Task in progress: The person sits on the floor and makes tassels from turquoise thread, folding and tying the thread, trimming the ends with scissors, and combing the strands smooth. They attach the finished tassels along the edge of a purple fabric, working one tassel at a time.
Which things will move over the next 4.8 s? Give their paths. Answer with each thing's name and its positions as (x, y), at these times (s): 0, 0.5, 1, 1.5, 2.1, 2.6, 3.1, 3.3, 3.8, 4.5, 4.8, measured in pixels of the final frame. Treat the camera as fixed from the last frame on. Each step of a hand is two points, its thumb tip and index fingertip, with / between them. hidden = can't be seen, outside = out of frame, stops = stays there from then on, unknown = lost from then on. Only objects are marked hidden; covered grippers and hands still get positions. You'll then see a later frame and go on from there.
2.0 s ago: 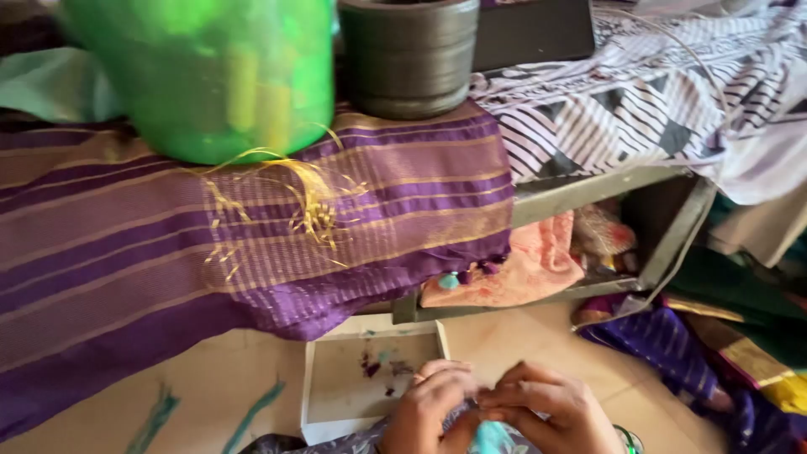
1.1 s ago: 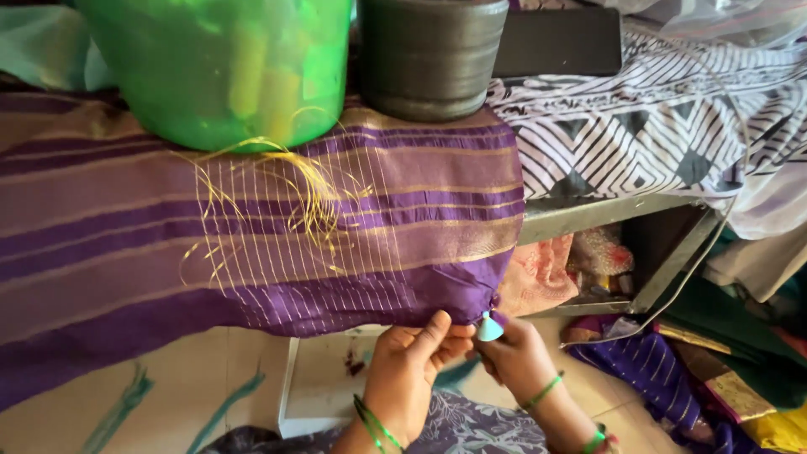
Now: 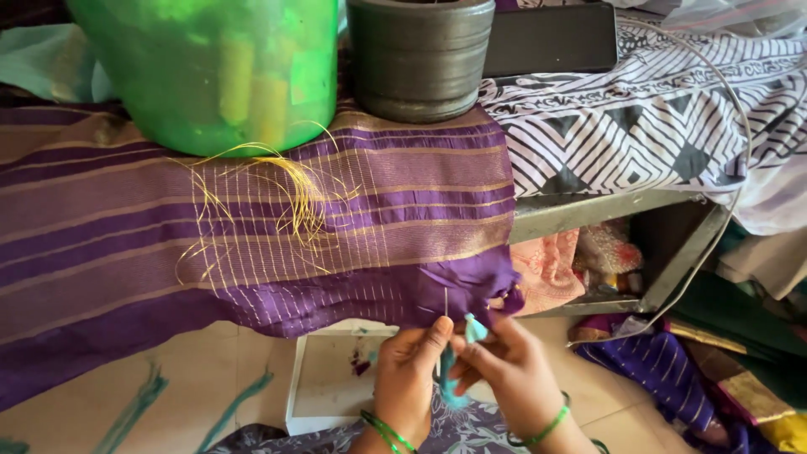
turquoise thread bundle: (449, 378) (446, 353) (442, 332) (463, 298) (520, 364) (442, 335) (444, 355) (454, 336) (440, 315) (442, 325) (440, 366)
purple plastic comb: hidden outside outside outside outside outside outside outside outside (507, 390) (520, 366)
steel needle: (445, 303) (464, 289) (486, 273) (585, 219) hidden hidden hidden hidden hidden hidden hidden
left hand: (442, 324)/(455, 346) (428, 311)/(433, 317) (437, 292)/(456, 298) (435, 299)/(449, 291) (445, 335)/(453, 322) (442, 333)/(455, 331) (436, 305)/(437, 309) (451, 298)/(447, 314) (454, 291)/(459, 297) (452, 295)/(460, 306) (451, 303)/(457, 309)
right hand: (465, 346)/(464, 336) (468, 307)/(473, 295) (483, 272)/(491, 272) (585, 205)/(603, 206) (669, 355)/(643, 380) (496, 387)/(460, 364) (453, 307)/(440, 314) (455, 374)/(454, 368) outside (514, 411)/(516, 405) (513, 372)/(482, 338)

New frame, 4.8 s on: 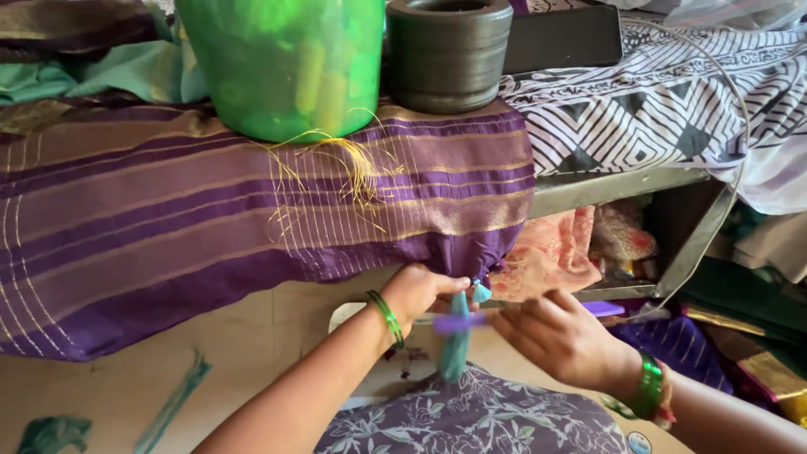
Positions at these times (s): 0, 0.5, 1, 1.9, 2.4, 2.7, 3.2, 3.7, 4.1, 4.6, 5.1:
turquoise thread bundle: (455, 338) (455, 327) (445, 328) (462, 342) (456, 315) (452, 300) (479, 354) (469, 347) (461, 340) (462, 332) (469, 320)
purple plastic comb: (530, 317) (526, 285) (511, 320) hidden hidden hidden hidden hidden hidden hidden outside
single gold thread strand: hidden hidden hidden hidden hidden hidden hidden hidden (435, 260) (458, 302) hidden
left hand: (463, 279)/(469, 286) (459, 280)/(464, 294) (459, 287)/(464, 300) (464, 319)/(472, 323) (471, 311)/(471, 320) (456, 309)/(452, 306) (472, 309)/(479, 309) (468, 303)/(470, 300) (468, 302)/(474, 303) (448, 293)/(460, 291) (460, 299)/(470, 301)
right hand: (523, 335)/(494, 303) (506, 329)/(483, 319) (500, 331)/(474, 324) (483, 306)/(467, 305) (473, 325)/(465, 322) (464, 279)/(446, 277) (484, 326)/(474, 322) (397, 235)/(401, 208) (482, 308)/(480, 297) (652, 315)/(646, 310) (525, 332)/(504, 302)

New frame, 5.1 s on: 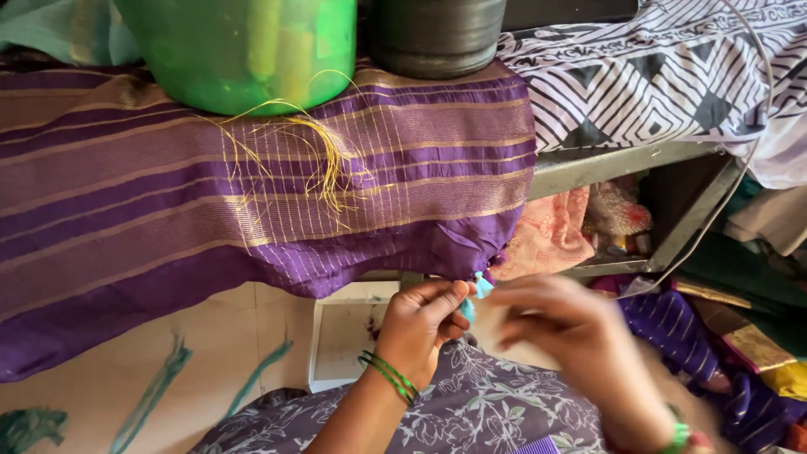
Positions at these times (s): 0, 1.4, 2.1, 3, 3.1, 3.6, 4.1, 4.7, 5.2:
turquoise thread bundle: (467, 310) (433, 339) (424, 307) (431, 323) (434, 324) (445, 328) (452, 316) (460, 302) (468, 300)
left hand: (458, 288)/(469, 290) (452, 302)/(458, 303) (445, 293)/(441, 285) (434, 292)/(428, 287) (442, 294)/(437, 287) (439, 296)/(442, 285) (438, 295)/(437, 286) (477, 293)/(464, 288) (463, 290)/(452, 286)
right hand: (528, 328)/(506, 295) (449, 293)/(436, 279) (438, 268)/(432, 256) (433, 269)/(431, 268) (439, 271)/(434, 269) (493, 301)/(481, 296) (440, 266)/(438, 266) (486, 277)/(481, 277) (476, 281)/(471, 280)

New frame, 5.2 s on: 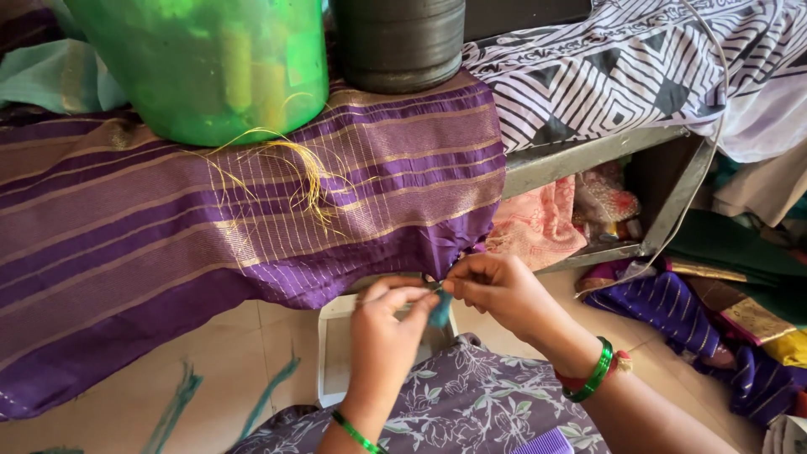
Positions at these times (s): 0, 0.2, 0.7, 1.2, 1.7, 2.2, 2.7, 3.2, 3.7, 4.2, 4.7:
turquoise thread bundle: (440, 309) (434, 303) (444, 316) (455, 330) (451, 327) (447, 325) (442, 321) (442, 321) (440, 297) (437, 311) (433, 324)
single gold thread strand: (436, 288) (434, 284) (454, 289) (446, 291) (438, 292) (438, 292) (438, 292) (438, 291) (442, 292) (436, 289) (428, 286)
left hand: (437, 299)/(427, 296) (426, 291)/(420, 289) (452, 301)/(447, 294) (436, 298)/(434, 297) (435, 300)/(437, 300) (447, 317)/(444, 312) (429, 296)/(447, 272) (429, 300)/(422, 296) (424, 297)/(423, 299) (443, 300)/(442, 296) (427, 294)/(425, 293)
right hand: (450, 288)/(447, 288) (450, 288)/(448, 288) (470, 299)/(463, 292) (448, 304)/(428, 285) (453, 299)/(447, 290) (456, 272)/(452, 261) (458, 299)/(455, 293) (463, 295)/(451, 290) (472, 296)/(458, 288) (457, 285)/(451, 274) (439, 290)/(429, 251)

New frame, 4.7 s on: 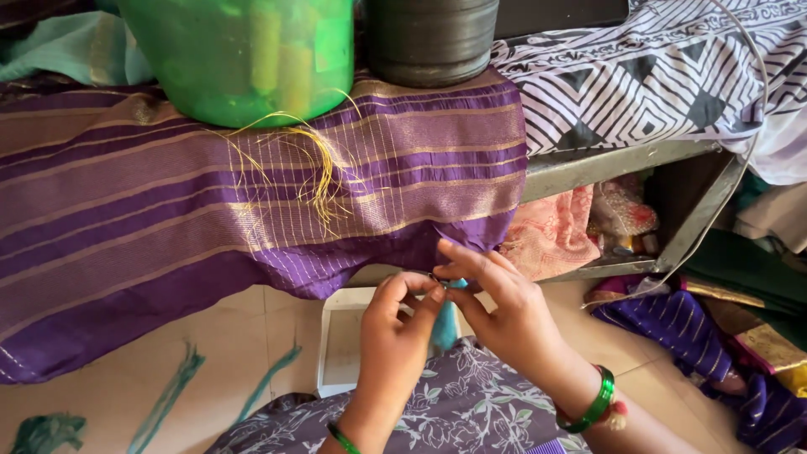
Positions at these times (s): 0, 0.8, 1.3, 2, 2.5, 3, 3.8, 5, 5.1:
turquoise thread bundle: (444, 323) (455, 319) (462, 317) (457, 303) (448, 274) (445, 275) (433, 282) (429, 318) (423, 310)
black-handled scissors: hidden hidden hidden hidden hidden (559, 384) (586, 311) (533, 291) (547, 316)
single gold thread strand: (441, 284) (462, 293) (455, 292) (449, 284) (445, 265) (438, 279) hidden hidden hidden
left hand: (439, 292)/(437, 291) (454, 297)/(450, 291) (435, 282)/(432, 286) (448, 299)/(445, 297) (446, 282)/(443, 288) (433, 286)/(429, 288) (446, 257)/(446, 269) (427, 290)/(440, 290) (420, 290)/(432, 288)
right hand: (452, 288)/(445, 249) (475, 300)/(467, 285) (482, 294)/(485, 294) unknown

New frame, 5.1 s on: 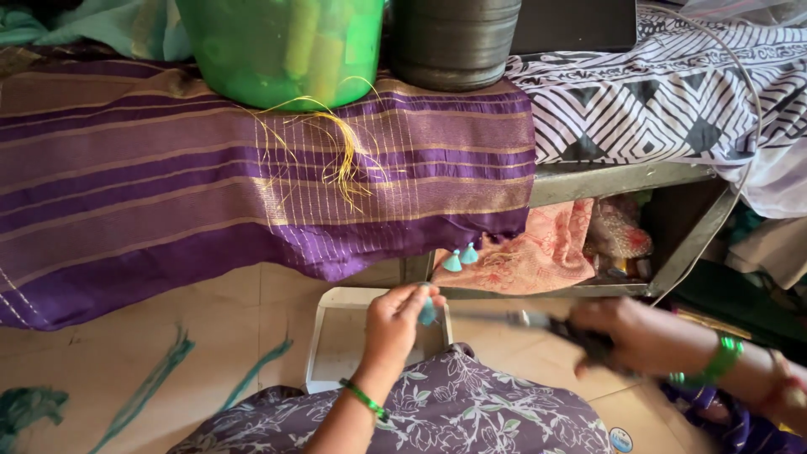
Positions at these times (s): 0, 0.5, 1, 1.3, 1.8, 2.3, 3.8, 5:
turquoise thread bundle: (427, 310) (421, 306) (392, 317) (391, 322) (405, 347) (500, 312) (605, 365) (560, 391)
purple plastic comb: outside outside outside outside outside outside (636, 409) (616, 384)
black-handled scissors: (545, 324) hidden hidden hidden outside stops
left hand: (424, 291)/(436, 291) (415, 282)/(432, 284) (367, 286)/(385, 281) (354, 312)/(359, 301) (418, 346)/(406, 312) (423, 347)/(419, 336) (583, 385)/(581, 390) (536, 404)/(535, 406)
right hand: (579, 379)/(581, 342) (489, 426)/(472, 393) (405, 366)/(393, 340) (443, 304)/(433, 296) (426, 331)/(419, 325) (501, 296)/(502, 293) (664, 439)/(662, 423) (629, 420)/(625, 409)

